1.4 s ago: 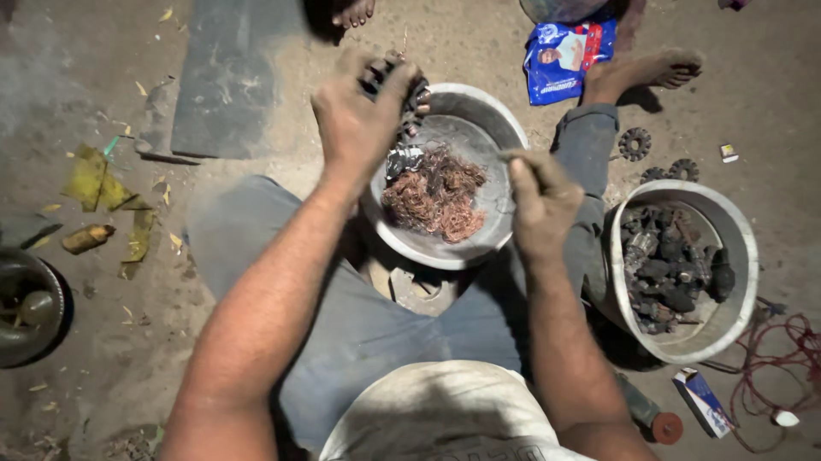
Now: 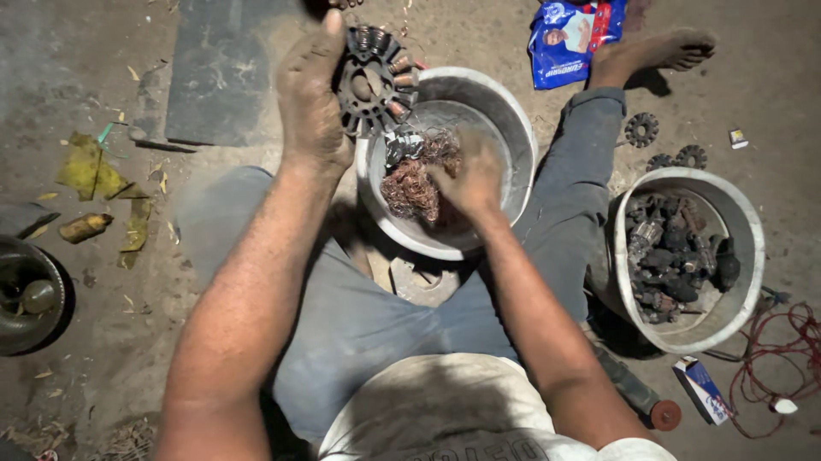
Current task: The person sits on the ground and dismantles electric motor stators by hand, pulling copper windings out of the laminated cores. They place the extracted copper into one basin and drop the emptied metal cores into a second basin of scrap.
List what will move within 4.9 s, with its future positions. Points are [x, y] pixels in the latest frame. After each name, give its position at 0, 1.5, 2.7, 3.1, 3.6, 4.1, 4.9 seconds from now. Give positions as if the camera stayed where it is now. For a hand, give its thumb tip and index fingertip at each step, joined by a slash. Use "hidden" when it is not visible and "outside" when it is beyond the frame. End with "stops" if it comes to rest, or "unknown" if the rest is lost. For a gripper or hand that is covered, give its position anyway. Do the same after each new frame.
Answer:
round slotted motor stator with copper windings: [373, 81] [422, 124] [408, 150] [410, 150] [413, 147] [358, 102] [334, 109]
left hand: [330, 11]/[351, 32] [425, 81]/[421, 90] [372, 81]/[433, 111] [348, 78]/[442, 103] [342, 67]/[451, 97] [317, 46]/[358, 75] [279, 58]/[332, 62]
right hand: [430, 166]/[460, 127] [456, 157]/[450, 146] [438, 175]/[434, 173] [447, 195]/[446, 177] [445, 171]/[446, 156] [468, 218]/[487, 183] [434, 211]/[449, 214]

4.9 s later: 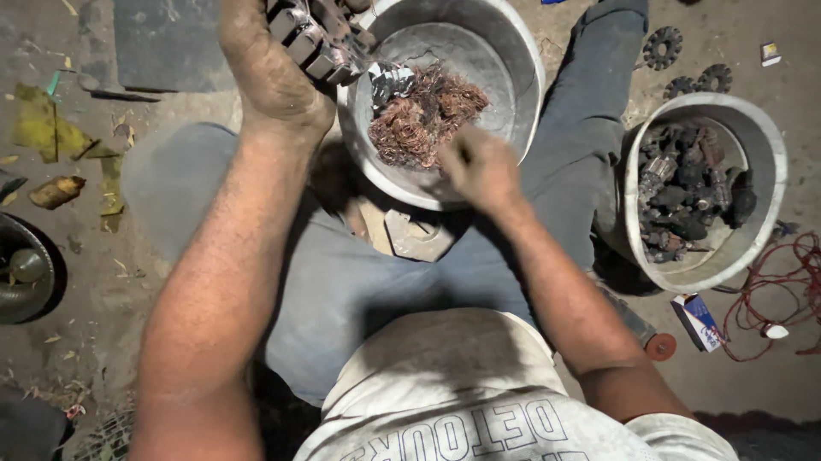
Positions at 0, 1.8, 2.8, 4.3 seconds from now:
small bundle of unwound copper wire: hidden [707, 162] [627, 216] [704, 315]
left hand: outside [273, 76]/[242, 96] [683, 217]/[735, 140] [685, 356]/[746, 245]
right hand: [444, 150]/[460, 152] [661, 153]/[668, 170] [500, 205]/[498, 180] [770, 343]/[745, 319]

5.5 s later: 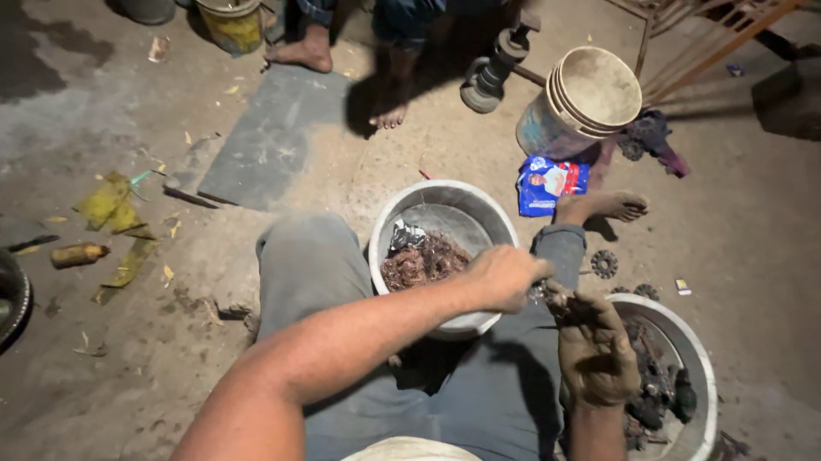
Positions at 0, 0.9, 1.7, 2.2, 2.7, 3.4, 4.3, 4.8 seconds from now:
small bundle of unwound copper wire: [544, 292] [505, 293] [525, 243] [517, 206] [516, 214] [522, 280] [548, 274] [524, 301]
left hand: [521, 289]/[541, 274] [512, 283]/[510, 278] [547, 263]/[530, 232] [547, 221]/[531, 199] [530, 222]/[533, 217] [498, 286]/[492, 275] [540, 335]/[543, 272] [522, 332]/[522, 311]
right hand: [626, 337]/[581, 292] [492, 304]/[499, 325] [503, 281]/[495, 282] [477, 281]/[474, 248] [461, 287]/[457, 289] [550, 284]/[563, 278] [565, 261]/[575, 246] [608, 268]/[571, 295]

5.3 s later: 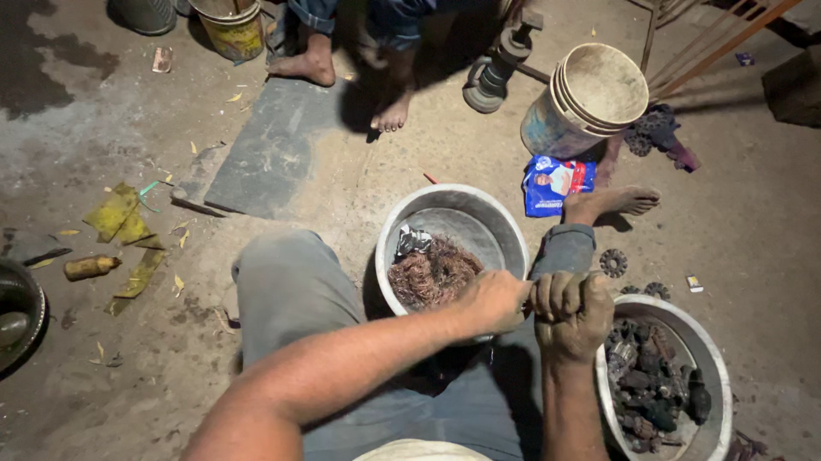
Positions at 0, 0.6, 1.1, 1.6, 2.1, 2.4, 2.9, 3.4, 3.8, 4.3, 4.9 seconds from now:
small bundle of unwound copper wire: [530, 302] [506, 298] [519, 291] [533, 282] [502, 239] [508, 240] [513, 251] [521, 251] [518, 254] [533, 256] [521, 291]
left hand: [523, 303]/[527, 297] [490, 318]/[485, 304] [527, 302]/[545, 293] [514, 273]/[526, 249] [526, 246]/[514, 215] [539, 250]/[527, 236] [544, 267]/[546, 259] [528, 250]/[527, 224] [534, 271]/[509, 242] [549, 289]/[534, 236] [503, 310]/[502, 300]
right hand: [605, 276]/[574, 313] [507, 316]/[517, 274] [521, 326]/[528, 352] [549, 315]/[539, 314] [494, 297]/[521, 282] [475, 302]/[477, 278] [490, 305]/[475, 293] [463, 317]/[460, 314] [569, 304]/[554, 301] [510, 319]/[501, 327] [558, 302]/[569, 289]

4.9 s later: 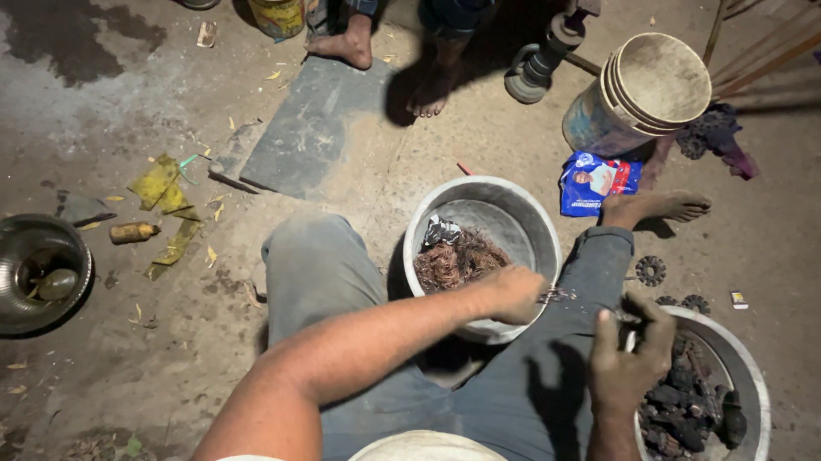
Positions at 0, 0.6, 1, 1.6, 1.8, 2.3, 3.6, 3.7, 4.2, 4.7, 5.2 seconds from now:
small bundle of unwound copper wire: [554, 296] hidden hidden hidden hidden hidden hidden hidden hidden [435, 84] [451, 97]
round metal basin of copper wire: [482, 257] [482, 257] [482, 257] [482, 257] [482, 257] [482, 257] [482, 257] [476, 252] [480, 237] stops
left hand: [533, 313]/[533, 303] [567, 260]/[558, 235] [551, 202]/[538, 180] [556, 183]/[527, 154] [550, 168]/[519, 161] [557, 181]/[577, 182] unknown
right hand: [596, 312]/[609, 300] [482, 246]/[498, 234] [494, 213]/[503, 208] [530, 175]/[530, 177] [556, 164]/[550, 168] [591, 171]/[578, 178] [593, 261]/[594, 270] [510, 254]/[529, 244] [397, 313]/[402, 293] [366, 262]/[374, 241] [373, 275]/[374, 267]

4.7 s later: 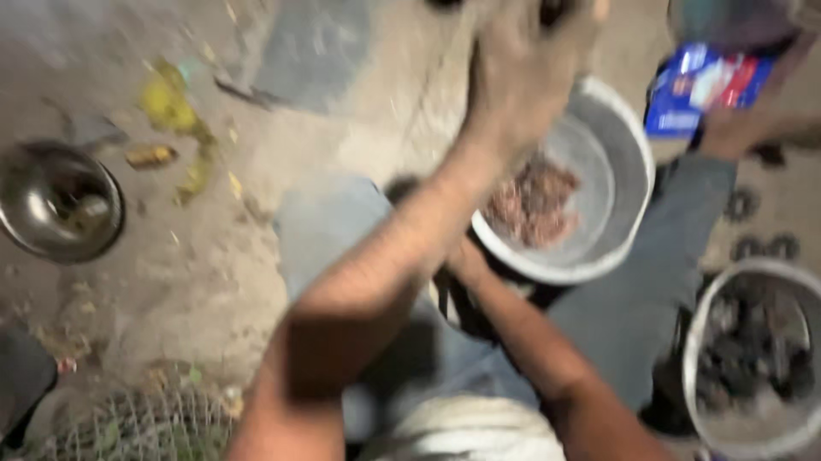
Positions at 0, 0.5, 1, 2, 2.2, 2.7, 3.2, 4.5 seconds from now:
round slotted motor stator with copper windings: hidden hidden [580, 252] [613, 234] [620, 244] [618, 251] [620, 262] [607, 232]
small bundle of unwound copper wire: [554, 13] [568, 24] [572, 102] hidden hidden hidden hidden hidden
left hand: outside/[593, 11] [604, 23]/[590, 27] [610, 119]/[580, 108] [623, 224]/[621, 211] [627, 230]/[623, 218] [632, 247]/[630, 230] [631, 244]/[630, 227] [622, 201]/[622, 194]
right hand: [418, 228]/[426, 198] [426, 241]/[426, 227] [563, 257]/[569, 236] [678, 273]/[712, 260] [649, 270]/[686, 258] [645, 263]/[666, 271] [668, 268]/[685, 256] [619, 279]/[622, 288]

